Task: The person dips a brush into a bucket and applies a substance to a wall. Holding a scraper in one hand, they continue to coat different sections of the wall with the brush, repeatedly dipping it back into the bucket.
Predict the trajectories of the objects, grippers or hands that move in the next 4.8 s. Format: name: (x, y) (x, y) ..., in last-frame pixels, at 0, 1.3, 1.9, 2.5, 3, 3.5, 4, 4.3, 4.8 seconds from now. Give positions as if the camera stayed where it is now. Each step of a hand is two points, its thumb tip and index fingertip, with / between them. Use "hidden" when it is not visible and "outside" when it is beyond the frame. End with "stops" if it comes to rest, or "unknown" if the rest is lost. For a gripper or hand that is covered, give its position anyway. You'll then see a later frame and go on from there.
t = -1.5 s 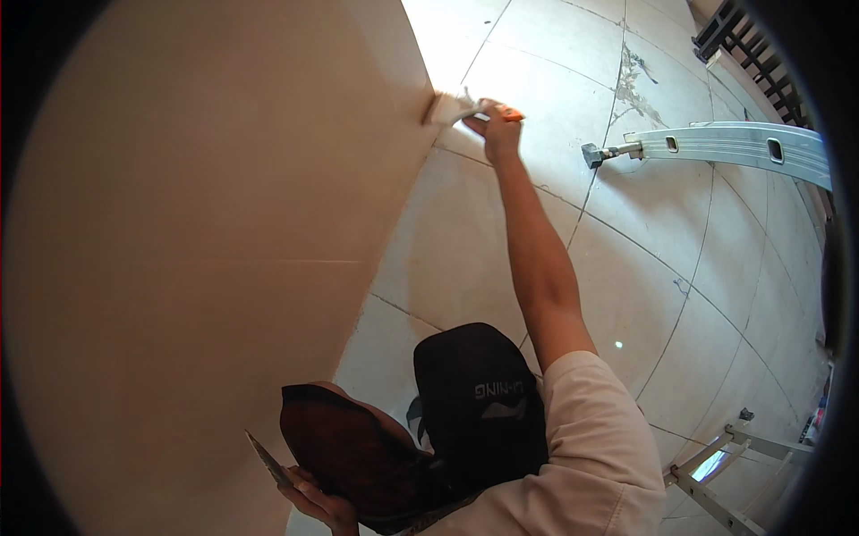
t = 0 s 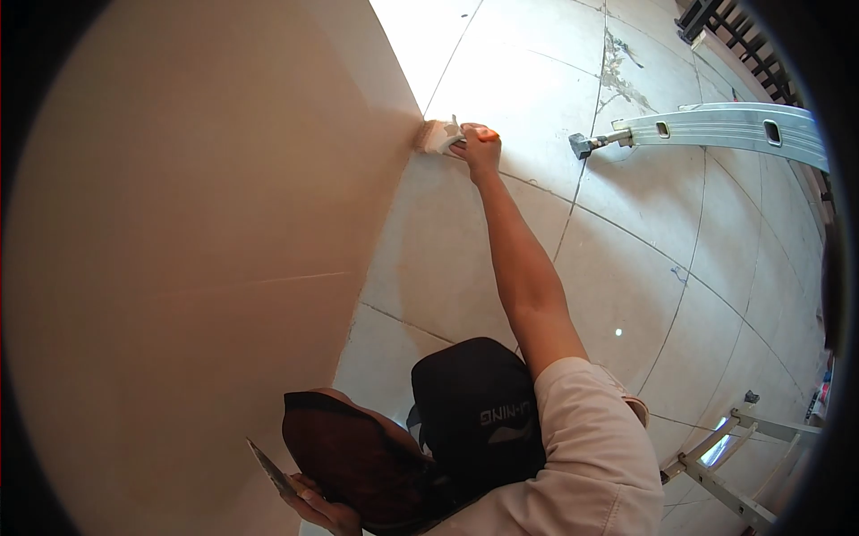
wide paintbrush with orange-tipped handle: (450, 134) (413, 121) (436, 171) (431, 147) (418, 156) (386, 126) (407, 108) (436, 148) (393, 140)
metal scraper with yellow handle: (275, 476) (276, 469) (272, 466) (272, 468) (282, 457) (279, 455) (279, 466) (277, 462) (277, 458)
left hand: (300, 492)/(287, 475) (299, 484)/(289, 465) (297, 481)/(286, 462) (298, 482)/(289, 464) stops
right hand: (464, 125)/(462, 125) (439, 110)/(429, 110) (453, 166)/(449, 166) (440, 140)/(438, 141) (434, 142)/(430, 143) (431, 125)/(421, 122) (448, 106)/(435, 105) (450, 140)/(445, 140) (440, 151)/(428, 148)

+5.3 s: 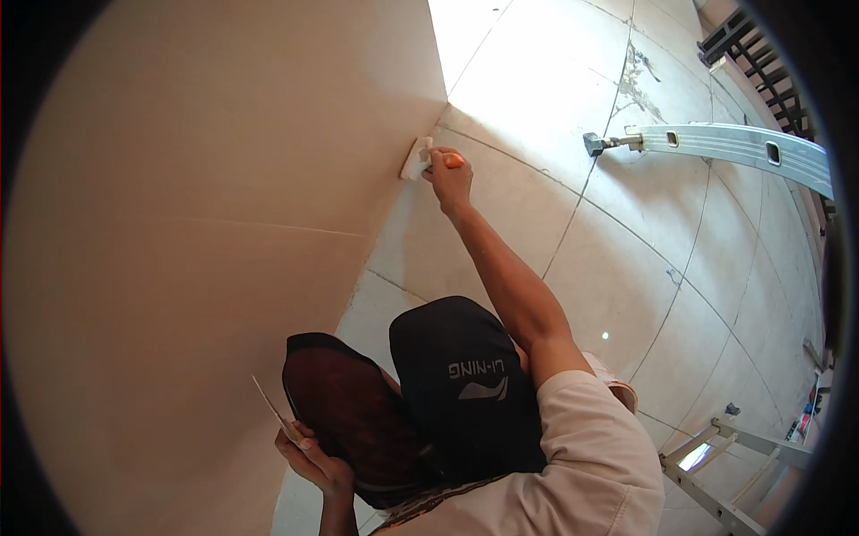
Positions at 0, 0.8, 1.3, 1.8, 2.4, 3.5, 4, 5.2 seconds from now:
wide paintbrush with orange-tipped handle: (425, 158) (442, 153) (410, 105) (405, 128) (426, 109) (622, 441) (602, 405) (608, 420)
metal scraper with yellow handle: (279, 417) (279, 427) (280, 409) (282, 399) (282, 386) (340, 285) (331, 293) (334, 293)
left hand: (300, 440)/(296, 423) (302, 444)/(294, 427) (299, 432)/(292, 415) (292, 427)/(285, 407) (295, 420)/(287, 399) (341, 326)/(337, 308) (336, 335)/(333, 315) (339, 334)/(337, 315)
right hand: (438, 151)/(435, 153) (454, 152)/(451, 151) (469, 113)/(450, 107) (432, 111)/(424, 115) (458, 89)/(449, 91) (639, 444)/(635, 439) (611, 406)/(609, 402) (622, 424)/(619, 419)

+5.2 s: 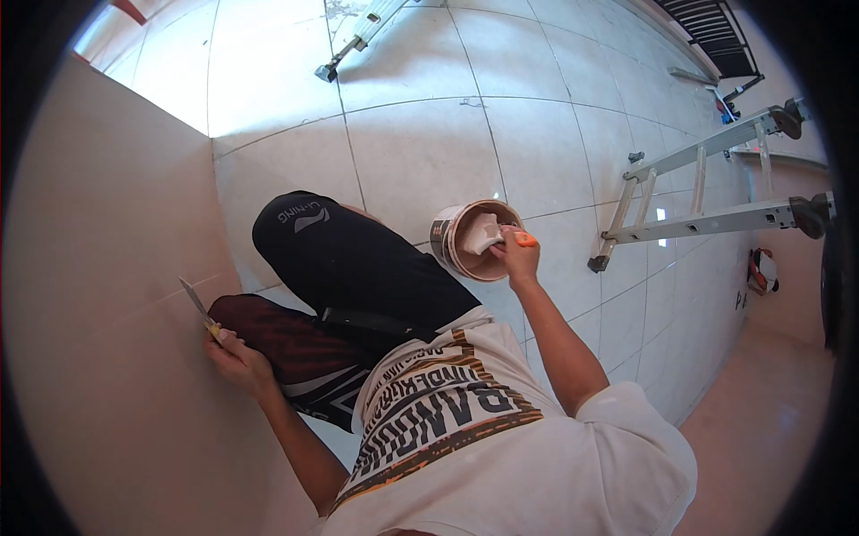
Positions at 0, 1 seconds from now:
wide paintbrush with orange-tipped handle: (491, 236) (292, 116)
left hand: (221, 332)/(217, 325) (217, 354)/(213, 346)
right hand: (505, 229)/(501, 228) (340, 104)/(327, 103)

